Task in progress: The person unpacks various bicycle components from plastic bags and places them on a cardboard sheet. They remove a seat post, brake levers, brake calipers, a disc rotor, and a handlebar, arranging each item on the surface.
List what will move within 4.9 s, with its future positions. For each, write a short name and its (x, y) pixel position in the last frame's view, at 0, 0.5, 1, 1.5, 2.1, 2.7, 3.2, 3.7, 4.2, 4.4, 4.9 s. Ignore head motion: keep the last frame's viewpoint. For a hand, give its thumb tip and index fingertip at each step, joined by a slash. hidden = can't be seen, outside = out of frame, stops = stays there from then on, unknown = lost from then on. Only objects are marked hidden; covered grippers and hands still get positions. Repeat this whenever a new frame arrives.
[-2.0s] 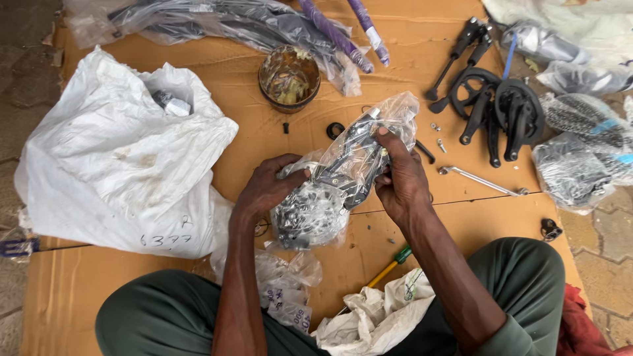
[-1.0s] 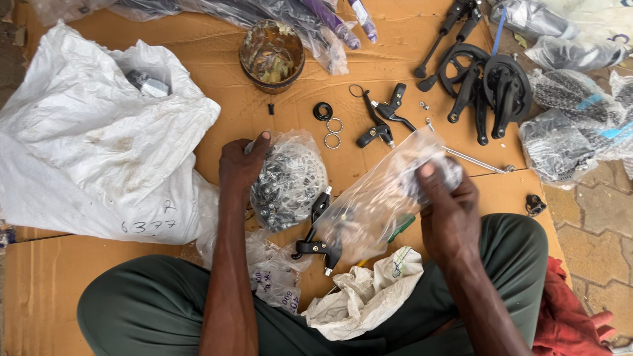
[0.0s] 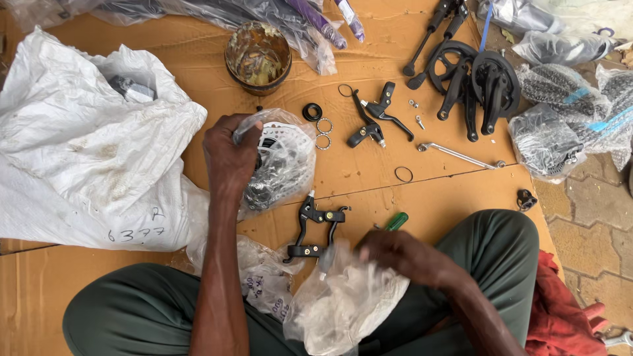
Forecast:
clear outer plastic bag: (336, 292) (332, 254) (332, 254) (332, 254) (344, 263) (338, 264) stops
clear bag of disc rotors: (277, 160) (282, 161) (283, 162) (285, 162) (292, 157) (284, 163) (283, 165) (289, 167) (292, 165) stops
black brake caliper: hidden hidden hidden hidden hidden (269, 155) (273, 159) (304, 132) (446, 179) stops
left hand: (259, 125)/(254, 121) (252, 107)/(259, 130) (237, 107)/(270, 122) (259, 111)/(275, 123) (259, 105)/(272, 125) (271, 124)/(274, 128) (241, 109)/(277, 126) (241, 110)/(277, 128) (237, 109)/(279, 125) (231, 110)/(278, 120) (236, 109)/(285, 119)
right hand: (363, 255)/(360, 256) (374, 226)/(374, 223) (319, 147)/(323, 140) (306, 173)/(315, 151) (310, 240)/(300, 232) (306, 146)/(302, 139) (263, 166)/(271, 147) (321, 128)/(319, 114) (455, 157)/(456, 149) (398, 138)/(392, 127) (297, 182)/(290, 176)

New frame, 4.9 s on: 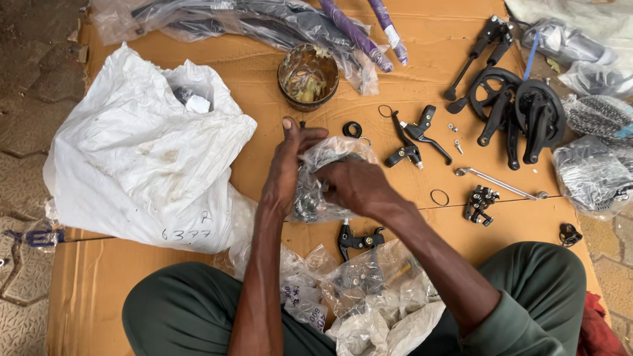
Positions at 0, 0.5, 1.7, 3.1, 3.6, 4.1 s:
clear bag of disc rotors: (331, 178) (340, 187) (334, 189) (333, 198) (328, 200) (334, 201)
black brake caliper: hidden hidden (329, 194) (364, 197) (455, 193) (453, 181)
left hand: (282, 123)/(324, 135) (319, 136)/(337, 152) (302, 138)/(295, 174) (315, 145)/(299, 181) (301, 151)/(290, 173) (347, 169)/(343, 171)
right hand: (330, 196)/(324, 189) (343, 195)/(338, 192) (343, 200)/(331, 174) (365, 212)/(358, 188) (463, 205)/(468, 189) (490, 188)/(485, 185)

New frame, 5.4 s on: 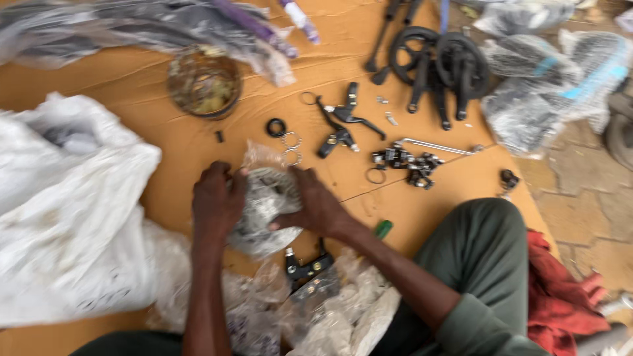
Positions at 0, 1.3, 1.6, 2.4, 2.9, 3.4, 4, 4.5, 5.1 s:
clear bag of disc rotors: (265, 210) (583, 198) (570, 204) stops
clear bag of disc rotors: (521, 119) (521, 119) (521, 119) (505, 131) (286, 198) (283, 197) (277, 200) (279, 202) (281, 203)
black brake caliper: hidden hidden hidden hidden (309, 179) (310, 177) (300, 190) (307, 195) (354, 191)
left hand: (243, 168)/(230, 165) (200, 160)/(204, 161) (210, 162)/(213, 164) (267, 150)/(280, 156) (250, 153)/(238, 166) (236, 156)/(231, 155) (253, 153)/(237, 144) (242, 154)/(232, 148) (231, 158)/(234, 167)
right hand: (273, 226)/(292, 167) (582, 206)/(590, 204) (560, 144)/(578, 152) (533, 133)/(528, 123) (314, 193)/(320, 181) (308, 186)/(315, 164) (302, 205)/(314, 202) (316, 203)/(322, 195) (364, 186)/(363, 175)

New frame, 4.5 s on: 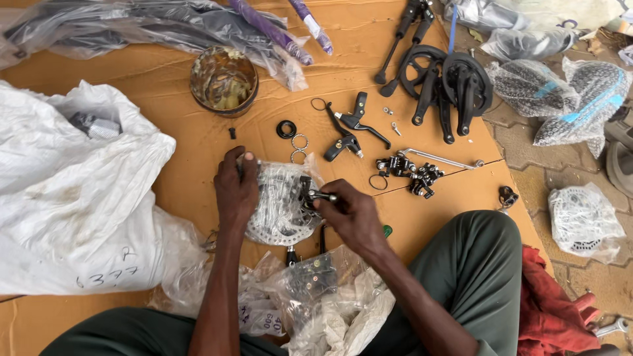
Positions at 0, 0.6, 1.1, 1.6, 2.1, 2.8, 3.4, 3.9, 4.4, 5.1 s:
clear bag of disc rotors: (282, 203) (285, 204) (278, 202) (285, 201) (293, 196) (294, 200) (303, 193) (299, 197) (301, 189) (314, 181)
black brake caliper: (311, 197) (356, 196) (395, 195) stops
left hand: (251, 153)/(241, 147) (240, 156)/(242, 165) (249, 159)/(241, 171) (249, 154)/(253, 167) (254, 151)/(260, 165) (252, 151)/(268, 158) (251, 149)/(275, 145) (253, 150)/(273, 156) (270, 168)/(282, 164) (282, 180)/(283, 160)
right hand: (319, 204)/(325, 198) (367, 192)/(366, 181) (296, 203)/(283, 191) (302, 209)/(287, 183) (314, 188)/(305, 171) (301, 211)/(296, 187) (309, 197)/(302, 183) (309, 201)/(314, 184) (316, 193)/(306, 180) (324, 194)/(318, 174)

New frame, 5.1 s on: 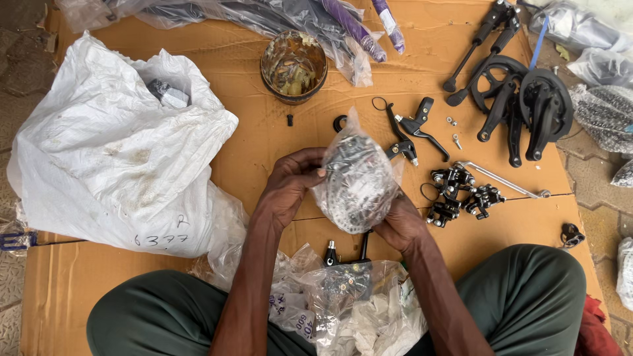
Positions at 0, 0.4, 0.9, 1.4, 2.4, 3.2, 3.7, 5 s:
clear bag of disc rotors: (356, 180) (357, 184) (351, 198) (345, 201) (327, 188) (327, 189) (326, 188) outside
black brake caliper: hidden hidden hidden (345, 205) (414, 191) (419, 181) stops
left hand: (328, 175)/(331, 154) (327, 150)/(333, 159) (336, 143)/(345, 161) (320, 144)/(321, 167) (330, 167)/(312, 142) (331, 213)/(328, 203) (330, 213)/(329, 203) (288, 155)/(286, 145)
right hand: (366, 196)/(362, 174) (363, 204)/(357, 185) (357, 218)/(347, 199) (355, 214)/(353, 190) (408, 209)/(403, 197) (363, 223)/(365, 217) (359, 183)/(363, 175) outside

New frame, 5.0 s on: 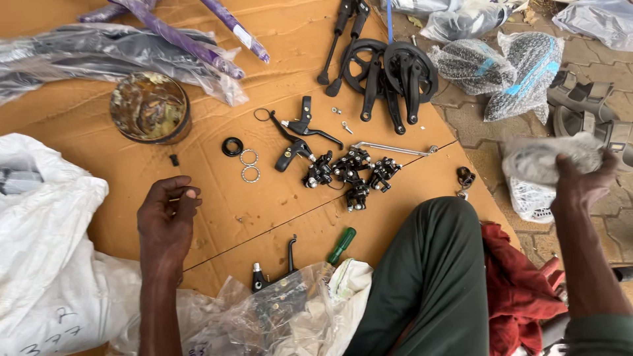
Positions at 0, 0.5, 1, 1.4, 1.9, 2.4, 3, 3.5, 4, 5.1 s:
clear bag of disc rotors: (549, 160) (533, 166) hidden hidden hidden hidden (534, 174) stops
purple plastic-wrapped handlebar: (148, 18) (148, 18) (148, 18) outside outside outside (168, 160) (118, 175) (141, 169) (171, 162)
left hand: (194, 193)/(189, 184) (158, 196)/(151, 186) (133, 201)/(103, 213) (77, 219)/(81, 226) (118, 196)/(118, 198) (22, 211)/(74, 176) (215, 163)/(189, 127) (307, 178)/(265, 98) (311, 138)/(288, 133) (240, 166)/(194, 133)
right hand: (561, 149)/(601, 144) (521, 153)/(537, 144) (272, 93)/(271, 70) (226, 55)/(234, 41) outside (364, 40)/(351, 46) (372, 134)/(348, 102) (413, 115)/(397, 85) (399, 73)/(392, 72) (352, 162)/(367, 132)

